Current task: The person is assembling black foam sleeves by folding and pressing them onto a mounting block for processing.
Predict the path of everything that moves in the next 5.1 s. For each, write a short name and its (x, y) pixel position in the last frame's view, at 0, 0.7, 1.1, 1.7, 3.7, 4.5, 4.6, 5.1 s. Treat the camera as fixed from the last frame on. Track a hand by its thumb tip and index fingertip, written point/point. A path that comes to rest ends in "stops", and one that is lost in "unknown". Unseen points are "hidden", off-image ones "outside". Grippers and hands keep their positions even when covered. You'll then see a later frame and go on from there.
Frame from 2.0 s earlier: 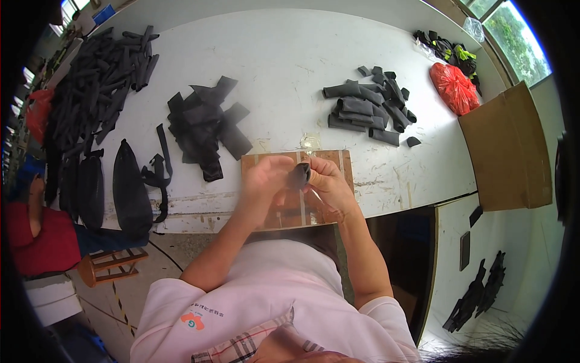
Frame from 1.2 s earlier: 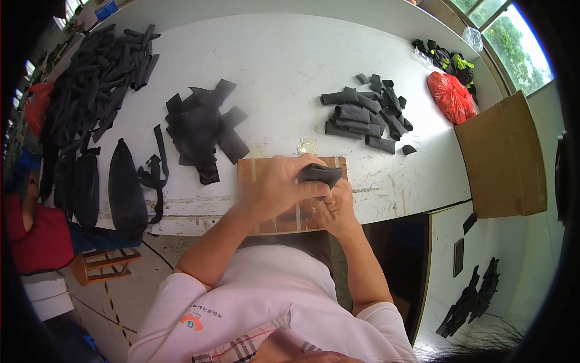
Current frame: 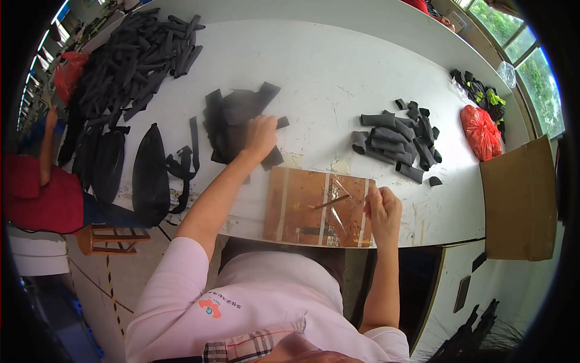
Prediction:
black fabric sleeve: (276, 124) (317, 214) (318, 216) (307, 202) (345, 201) (344, 201) (338, 197) (341, 203)
left hand: (275, 128)/(272, 127) (298, 204)/(297, 201) (309, 215)/(308, 218) (303, 214)/(303, 212) (333, 197)/(338, 186) (347, 208)/(352, 201) (343, 207)/(349, 201) (344, 210)/(346, 205)
right hand: (369, 185)/(366, 203) (311, 218)/(317, 220) (322, 226)/(325, 219) (313, 221)/(315, 215) (343, 191)/(343, 195) (332, 203)/(330, 197) (334, 201)/(332, 195) (327, 208)/(328, 205)

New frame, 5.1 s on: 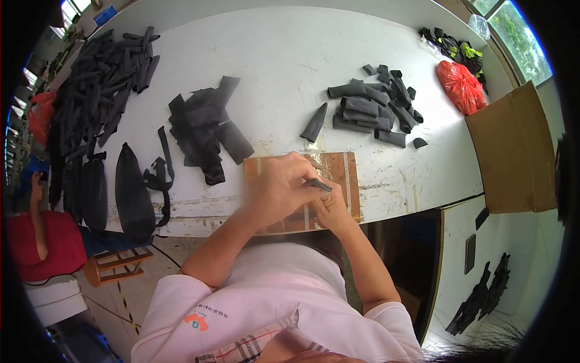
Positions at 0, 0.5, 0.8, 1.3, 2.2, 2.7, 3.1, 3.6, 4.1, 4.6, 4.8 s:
black fabric sleeve: (317, 185) (298, 182) (301, 182) (328, 122) stops
black fabric sleeve: (226, 91) (226, 91) (226, 91) (229, 90) (284, 209) (287, 207) (286, 209) (286, 207) (288, 227) (314, 186) (304, 169)
left hand: (319, 193)/(320, 187) (275, 172)/(287, 168) (280, 172)/(288, 170) (230, 101)/(227, 102) (258, 220)/(264, 212) (267, 216)/(267, 214) (268, 217)/(270, 212) (269, 219)/(269, 208) (285, 231)/(289, 212) (294, 181)/(306, 159) (285, 160)/(310, 146)
right hand: (304, 193)/(305, 190) (299, 193)/(313, 194) (300, 195)/(315, 195) (348, 158)/(348, 165) (291, 204)/(283, 203) (286, 217)/(297, 220) (281, 220)/(282, 214) (281, 220)/(282, 225) (296, 216)/(294, 220) (322, 171)/(324, 183) (318, 158)/(319, 175)

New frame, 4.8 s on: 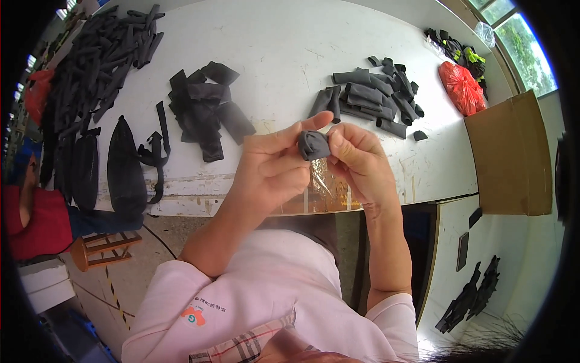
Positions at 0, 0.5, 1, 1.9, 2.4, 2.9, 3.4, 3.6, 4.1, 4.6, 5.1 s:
black fabric sleeve: (314, 145) (317, 159) (297, 141) (310, 152) (382, 83) (358, 98) stops
black fabric sleeve: (220, 73) (220, 73) (220, 73) (220, 73) (219, 71) (272, 149) (283, 186) (289, 183) (277, 189) (273, 160) (281, 164)
left hand: (298, 131)/(324, 120) (308, 164)/(308, 146) (287, 146)/(294, 140) (286, 131)/(300, 132) (242, 76)/(235, 73) (241, 155)/(247, 147) (255, 182)/(255, 180) (265, 189)/(268, 192) (267, 186)/(270, 182) (278, 180)/(275, 175) (273, 173)/(271, 164)
right hand: (332, 133)/(331, 150) (319, 145)/(316, 158) (306, 166)/(319, 157) (313, 169)/(326, 170) (363, 107)/(357, 130) (277, 182)/(272, 168) (283, 186)/(289, 183) (288, 191)/(295, 189) (277, 210)/(290, 187) (293, 183)/(294, 180) (285, 178)/(286, 180)

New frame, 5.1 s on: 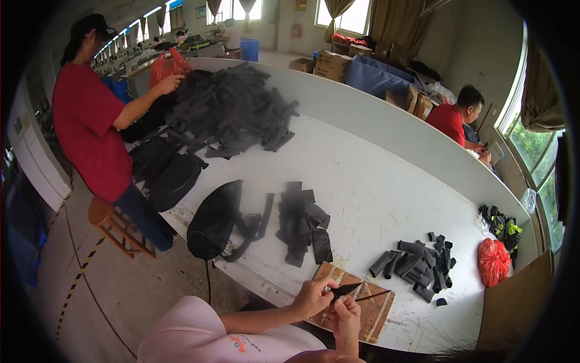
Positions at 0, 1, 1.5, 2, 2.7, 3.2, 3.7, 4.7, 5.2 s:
black fabric sleeve: (343, 291) (364, 306) (373, 297) (365, 300) (373, 295) (374, 296) (375, 303) (393, 266) (393, 266)
black fabric sleeve: (316, 215) (316, 215) (316, 215) (316, 215) (316, 215) (316, 215) (316, 215) (308, 209) (337, 296)
left hand: (330, 294)/(332, 288) (362, 304)/(364, 300) (367, 288)/(374, 286) (357, 289)/(365, 285) (371, 292)/(377, 287) (378, 303)/(378, 299) (377, 302)/(382, 296) (318, 219)/(318, 215) (311, 304)/(313, 305)
right hand: (338, 301)/(337, 303) (371, 304)/(369, 310) (379, 294)/(377, 299) (375, 291)/(367, 297) (377, 292)/(375, 292) (360, 302)/(363, 297) (356, 305)/(358, 302) (382, 298)/(375, 304) (344, 285)/(330, 285)

